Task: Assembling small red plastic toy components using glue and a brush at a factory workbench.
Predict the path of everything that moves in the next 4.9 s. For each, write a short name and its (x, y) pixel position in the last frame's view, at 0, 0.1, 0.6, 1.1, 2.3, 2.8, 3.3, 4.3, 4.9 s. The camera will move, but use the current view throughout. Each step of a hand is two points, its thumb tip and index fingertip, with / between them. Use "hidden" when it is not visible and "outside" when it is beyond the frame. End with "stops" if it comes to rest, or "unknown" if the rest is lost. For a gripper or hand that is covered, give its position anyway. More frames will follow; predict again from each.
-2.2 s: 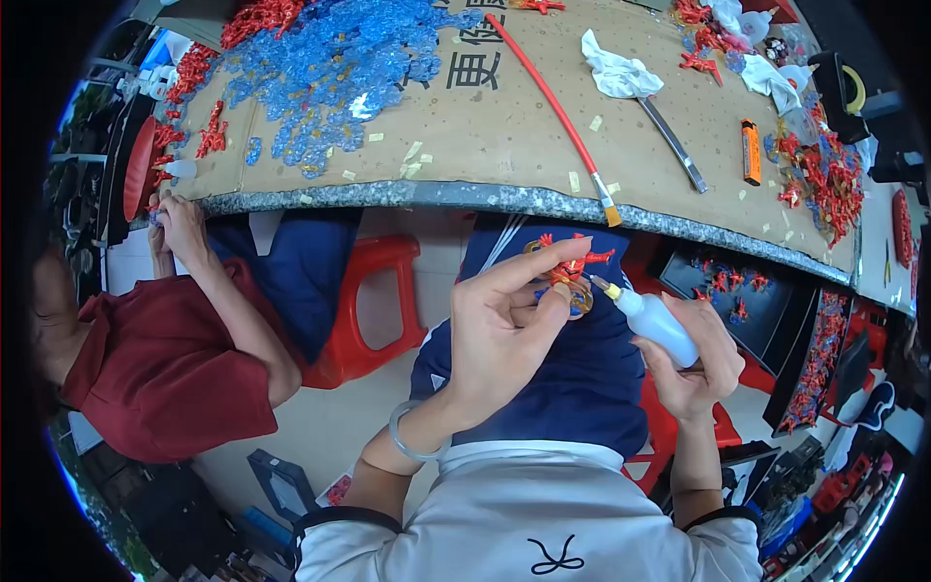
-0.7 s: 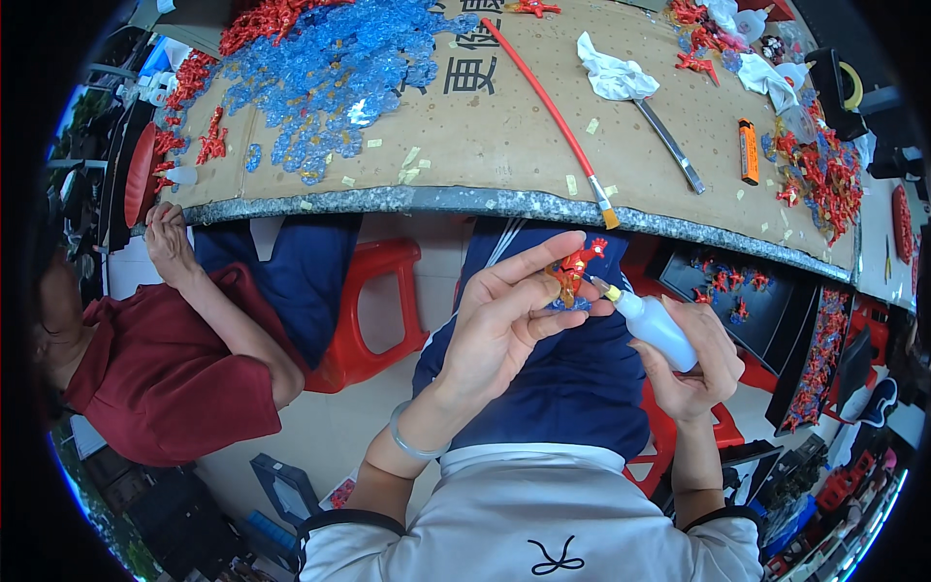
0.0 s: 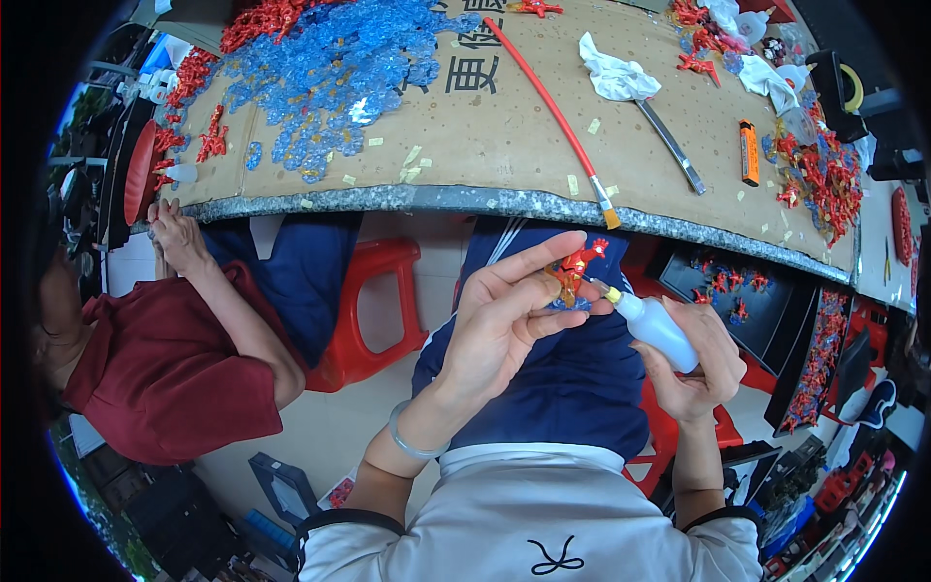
red toy figure with amber ring and blue base: (573, 276) (573, 276) (573, 277) (573, 277) (574, 277) (591, 284) (584, 304) (552, 244) (546, 191)
translucent white glue bottle: (656, 329) (656, 329) (659, 334) (656, 332) (735, 149) (720, 135) stops
crumpled white tissue: (618, 74) (618, 74) (618, 74) (618, 74) (618, 74) (618, 74) (618, 74) (573, 198) (592, 58)
left hand: (545, 277)/(572, 236) (545, 278)/(572, 237) (544, 277)/(572, 236) (544, 277)/(572, 236) (560, 293)/(558, 225) (581, 303)/(576, 236) (571, 318)/(581, 255) (519, 238)/(548, 193) (517, 199)/(548, 149)

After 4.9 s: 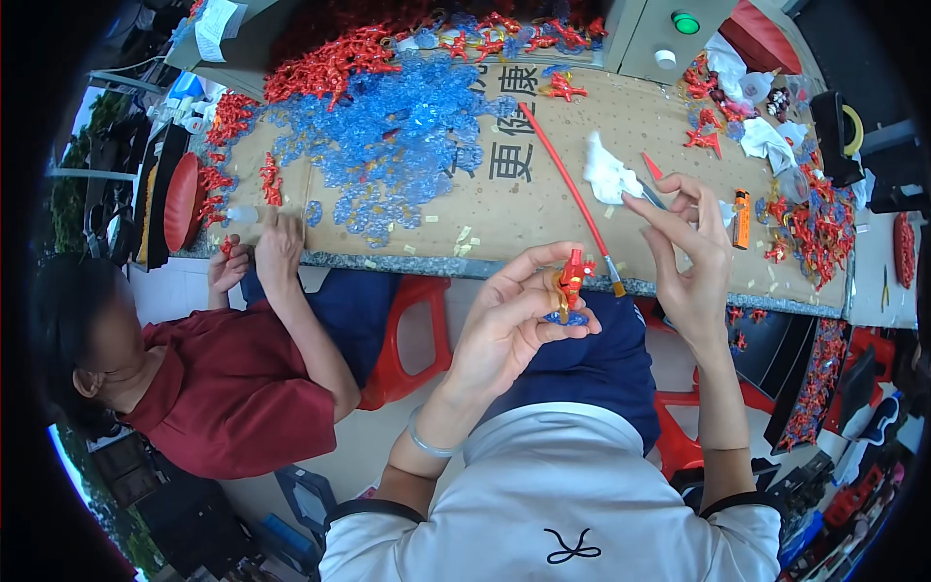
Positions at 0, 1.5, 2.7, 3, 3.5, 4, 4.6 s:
red toy figure with amber ring and blue base: (570, 287) (612, 278) (609, 301) (601, 303) (602, 313) (604, 311) (594, 298)
left hand: (550, 296)/(572, 249) (594, 276)/(603, 268) (615, 357)/(597, 277) (614, 351)/(593, 288) (628, 353)/(598, 296) (632, 353)/(602, 293) (619, 335)/(591, 280)
right hand: (656, 238)/(637, 202) (620, 292)/(632, 284) (610, 318)/(645, 262) (615, 319)/(619, 256) (610, 323)/(603, 263) (614, 319)/(604, 261) (613, 307)/(598, 257)

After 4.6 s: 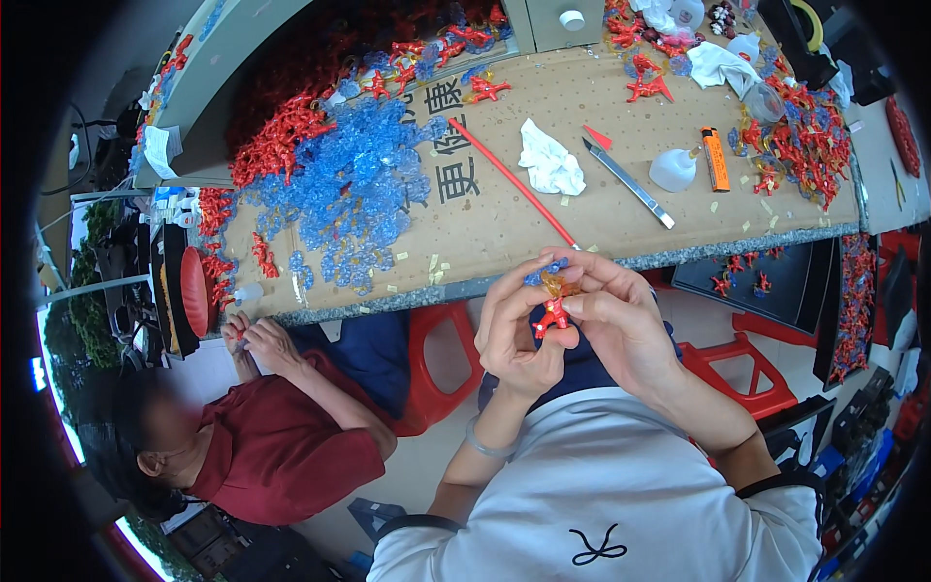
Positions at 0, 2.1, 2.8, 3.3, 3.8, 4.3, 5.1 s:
red toy figure with amber ring and blue base: (551, 300) (511, 286) (552, 290) (570, 284) (577, 285) (577, 291) hidden
translucent white glue bottle: (673, 170) (673, 170) (673, 170) (682, 176) (683, 294) (677, 314) (673, 314)
left hand: (580, 333)/(547, 281) (456, 308)/(498, 259) (493, 302)/(540, 273) (522, 273)/(557, 265) (521, 269)/(567, 265) (519, 273)/(569, 265) unknown
right hand: (573, 304)/(549, 256) (559, 326)/(548, 255) (680, 213)/(718, 160) (677, 186)/(685, 158) (667, 318)/(693, 249) (661, 327)/(678, 271) (659, 328)/(672, 273)

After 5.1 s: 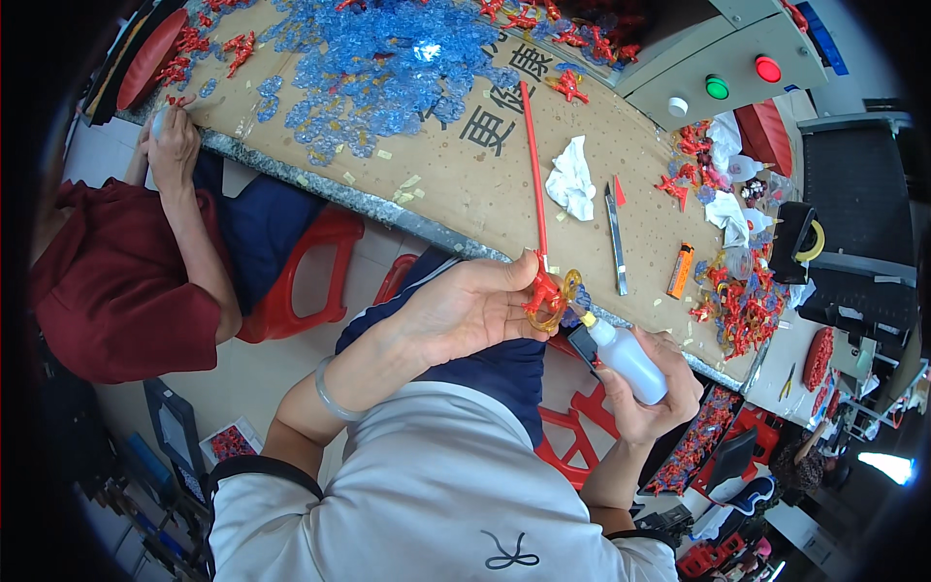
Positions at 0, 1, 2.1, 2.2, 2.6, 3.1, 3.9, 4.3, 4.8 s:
red toy figure with amber ring and blue base: hidden (552, 296) (560, 316) (564, 337) (561, 332) (567, 298) (562, 303) stops
translucent white glue bottle: (628, 361) (628, 360) (662, 252) stops
right hand: (599, 366)/(638, 329) (598, 365)/(638, 328) (690, 288)/(727, 269) (631, 321)/(649, 274) (573, 325)/(567, 298) (582, 305)/(582, 282) (573, 313)/(572, 292) stops

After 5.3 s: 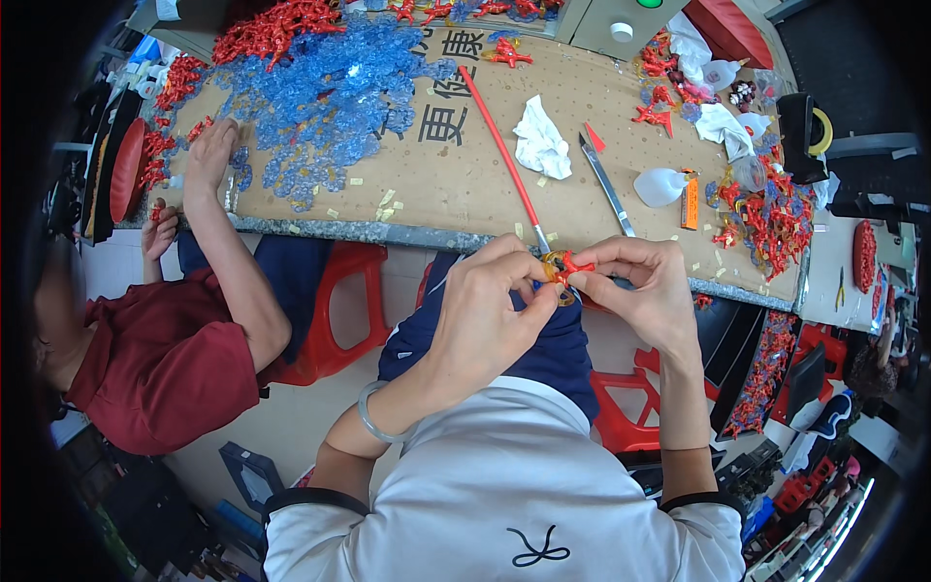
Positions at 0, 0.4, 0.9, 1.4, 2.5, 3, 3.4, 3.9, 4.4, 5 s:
red toy figure with amber ring and blue base: (563, 272) (562, 275) (565, 280) (569, 283) (549, 286) (546, 284) (545, 282) (549, 276) (544, 256) (545, 257)
left hand: (547, 291)/(543, 281) (549, 290)/(542, 284) (555, 294)/(548, 293) (549, 299)/(549, 294) (539, 289)/(531, 295) (536, 291)/(529, 294) (526, 293)/(520, 292) (534, 289)/(530, 287) (528, 271)/(522, 267) (527, 276)/(524, 270)
right hand: (578, 278)/(575, 259) (584, 285)/(577, 261) (589, 285)/(577, 265) (598, 293)/(585, 269) (575, 282)/(567, 274) (573, 280)/(565, 271) (577, 283)/(565, 266) (591, 284)/(568, 262) (571, 266)/(559, 234) (572, 269)/(559, 235)

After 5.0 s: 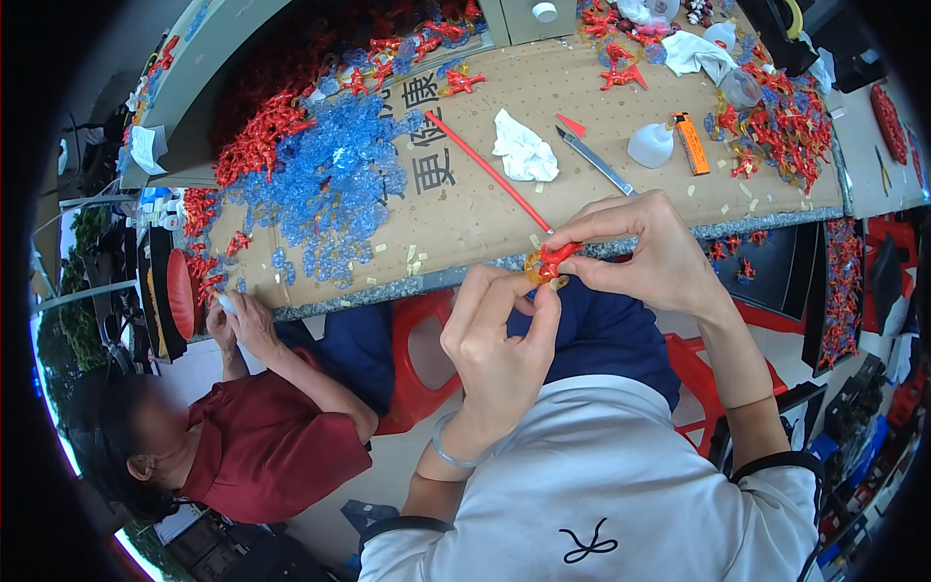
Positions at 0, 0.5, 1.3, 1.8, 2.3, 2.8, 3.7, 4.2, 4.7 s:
left hand: (540, 286)/(533, 283) (542, 286)/(537, 285) (539, 281)/(534, 279) (538, 277)/(533, 275) (545, 272)/(542, 272) (535, 270)/(557, 266) (537, 263)/(579, 272) (535, 263)/(581, 269) (525, 251)/(578, 264)
right hand: (578, 267)/(554, 240) (578, 269)/(559, 245) (575, 261)/(556, 238) (569, 261)/(547, 218) (577, 247)/(559, 222) (572, 236)/(565, 239) (573, 226)/(571, 237) stops

